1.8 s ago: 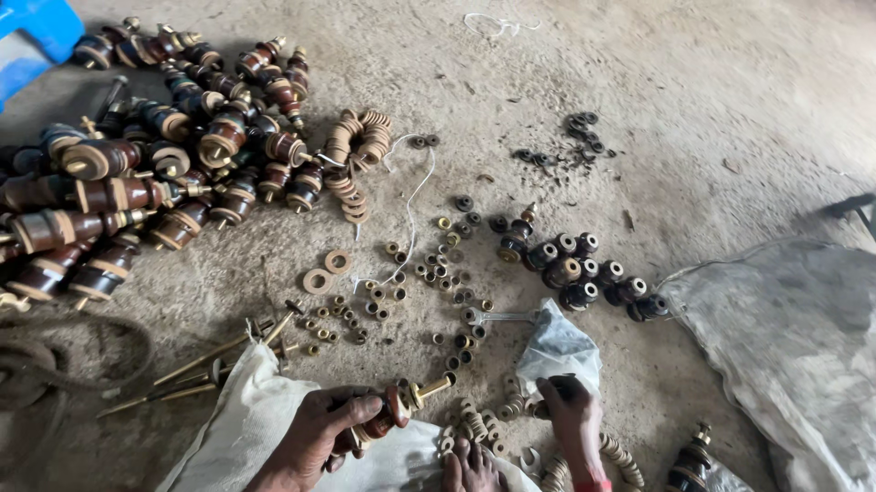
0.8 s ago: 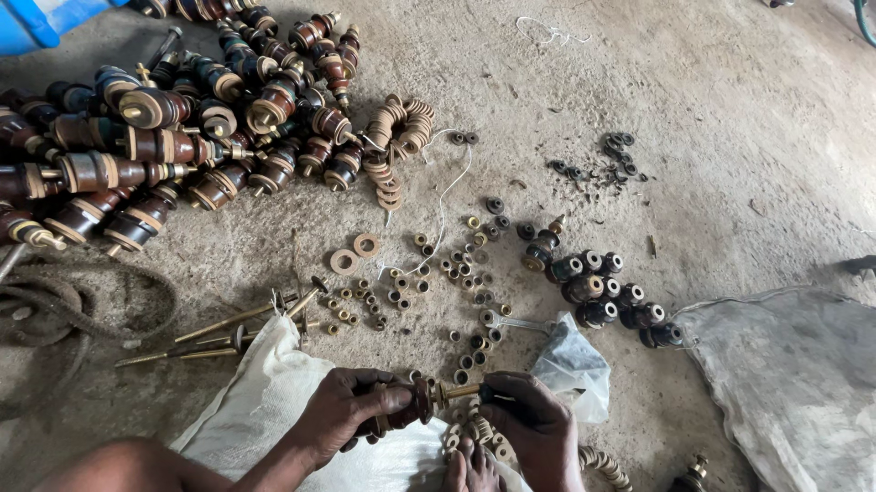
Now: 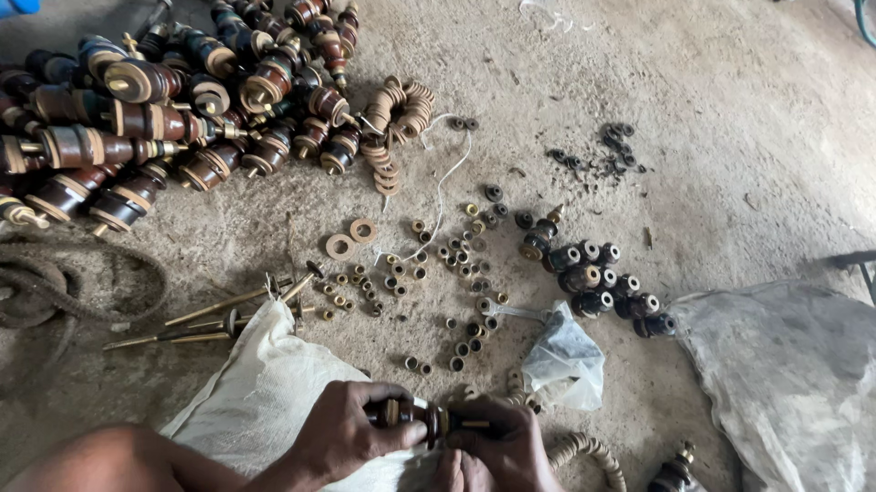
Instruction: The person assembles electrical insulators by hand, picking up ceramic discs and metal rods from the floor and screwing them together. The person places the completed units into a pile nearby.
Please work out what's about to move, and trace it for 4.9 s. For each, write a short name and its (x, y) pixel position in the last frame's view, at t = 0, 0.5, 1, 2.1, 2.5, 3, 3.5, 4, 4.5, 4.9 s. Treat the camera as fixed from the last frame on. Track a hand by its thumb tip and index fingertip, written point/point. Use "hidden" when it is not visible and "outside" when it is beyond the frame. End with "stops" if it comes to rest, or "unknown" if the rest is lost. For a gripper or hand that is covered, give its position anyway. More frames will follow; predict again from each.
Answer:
brown ceramic insulator assembly: (408, 420) (375, 355) (389, 358) (342, 326) (373, 339) (320, 306) (367, 334) (387, 370) stops
black rubber ring: (453, 425) (404, 329) (420, 342) (364, 296) (410, 312) (344, 270) (399, 312) (419, 358) (420, 362) (427, 359)
brass cap: hidden (494, 307) (432, 335) (369, 288) (419, 306) (348, 264) (407, 308) (429, 355) (428, 360) (437, 358)
brass sleeve: hidden hidden hidden hidden (432, 295) (353, 258) (413, 305) (434, 354) (434, 358) (442, 356)
brass nut: hidden hidden hidden hidden hidden hidden (446, 324) (458, 351) (453, 354) (466, 351)
left hand: (412, 432)/(406, 411) (372, 339)/(375, 346) (379, 352)/(383, 353) (325, 313)/(339, 320) (363, 325)/(379, 331) (300, 297)/(325, 295) (351, 324)/(369, 327) (371, 363)/(381, 362) (379, 371)/(381, 357) (385, 369)/(385, 350)
right hand: (452, 441)/(450, 413) (486, 310)/(488, 294) (438, 348)/(430, 322) (398, 301)/(401, 289) (434, 305)/(429, 288) (379, 312)/(383, 308) (452, 336)/(457, 311) (460, 367)/(459, 348) (461, 362)/(455, 344) (487, 343)/(473, 347)

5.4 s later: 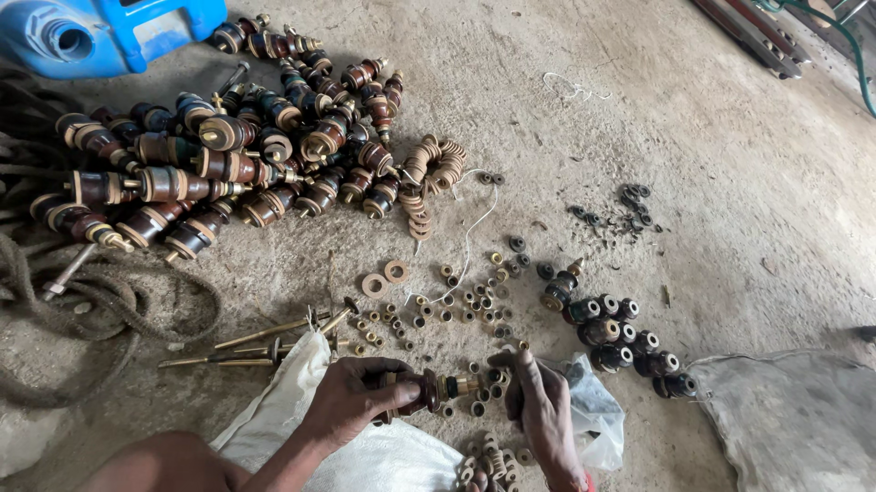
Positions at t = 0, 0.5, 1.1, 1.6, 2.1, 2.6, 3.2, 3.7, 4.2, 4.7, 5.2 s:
brown ceramic insulator assembly: (418, 391) (417, 390) (276, 186) (314, 154) stops
threaded brass rod: (263, 332) (263, 332) (263, 332) (258, 324) (430, 362) (362, 295) (382, 296) (413, 356) (335, 288) (434, 368) (442, 355)
tan cork washer: (396, 272) (396, 272) (396, 272) (396, 272) (396, 272) (401, 267) (416, 267) (350, 378) hidden hidden hidden
dark ceramic insulator body: (612, 357) (612, 357) (612, 357) (612, 357) (612, 357) (612, 357) (612, 357) (612, 357) (612, 357) (639, 351) (548, 366)
left hand: (413, 390)/(414, 379) (413, 388)/(408, 377) (281, 166)/(275, 182) (294, 325)/(311, 285) (380, 340)/(374, 336) (340, 316)/(344, 336) (360, 319)/(360, 335) (363, 336)/(384, 341) (330, 311)/(346, 302) (391, 340)/(400, 344) (409, 361)/(410, 382)
right hand: (511, 365)/(497, 354) (502, 365)/(495, 345) (485, 407)/(481, 399) (491, 418)/(484, 408) (502, 394)/(477, 385) (408, 279)/(406, 267) (416, 278)/(420, 251) (431, 380)/(426, 334) (601, 417)/(599, 412) (618, 349)/(650, 355) (571, 345)/(560, 343)

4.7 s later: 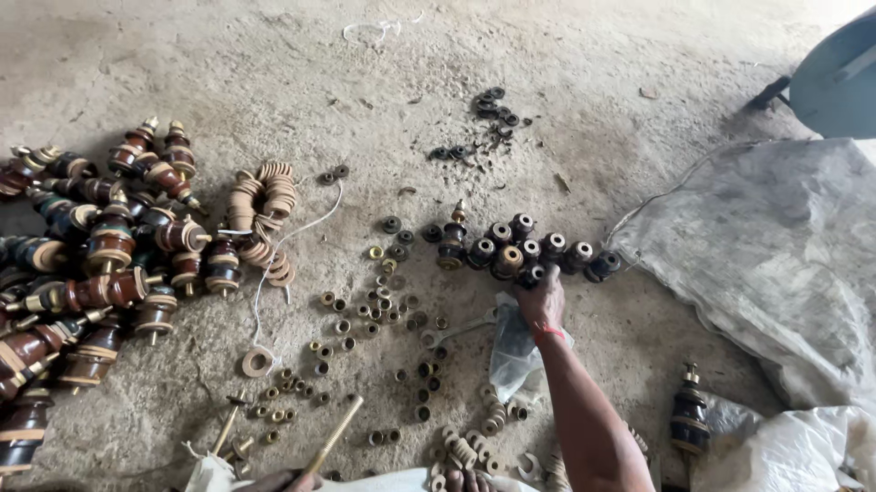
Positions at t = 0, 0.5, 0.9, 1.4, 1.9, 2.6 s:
threaded brass rod: (330, 443) (307, 445) (303, 457) outside (146, 487) outside
dark ceramic insulator body: (531, 275) (444, 358) (420, 353) (330, 408) hidden hidden
notched ceramic disc: hidden (419, 338) (409, 339) (292, 429) outside outside
left hand: (288, 432)/(306, 425) (300, 454)/(318, 469) (304, 460)/(320, 476) (269, 476)/(300, 474) outside/(218, 475) outside/(137, 487)
right hand: (515, 285)/(544, 271) (453, 324)/(444, 327) (398, 352)/(421, 331) (294, 466)/(292, 396) (275, 313)/(268, 305) (251, 392)/(253, 381)

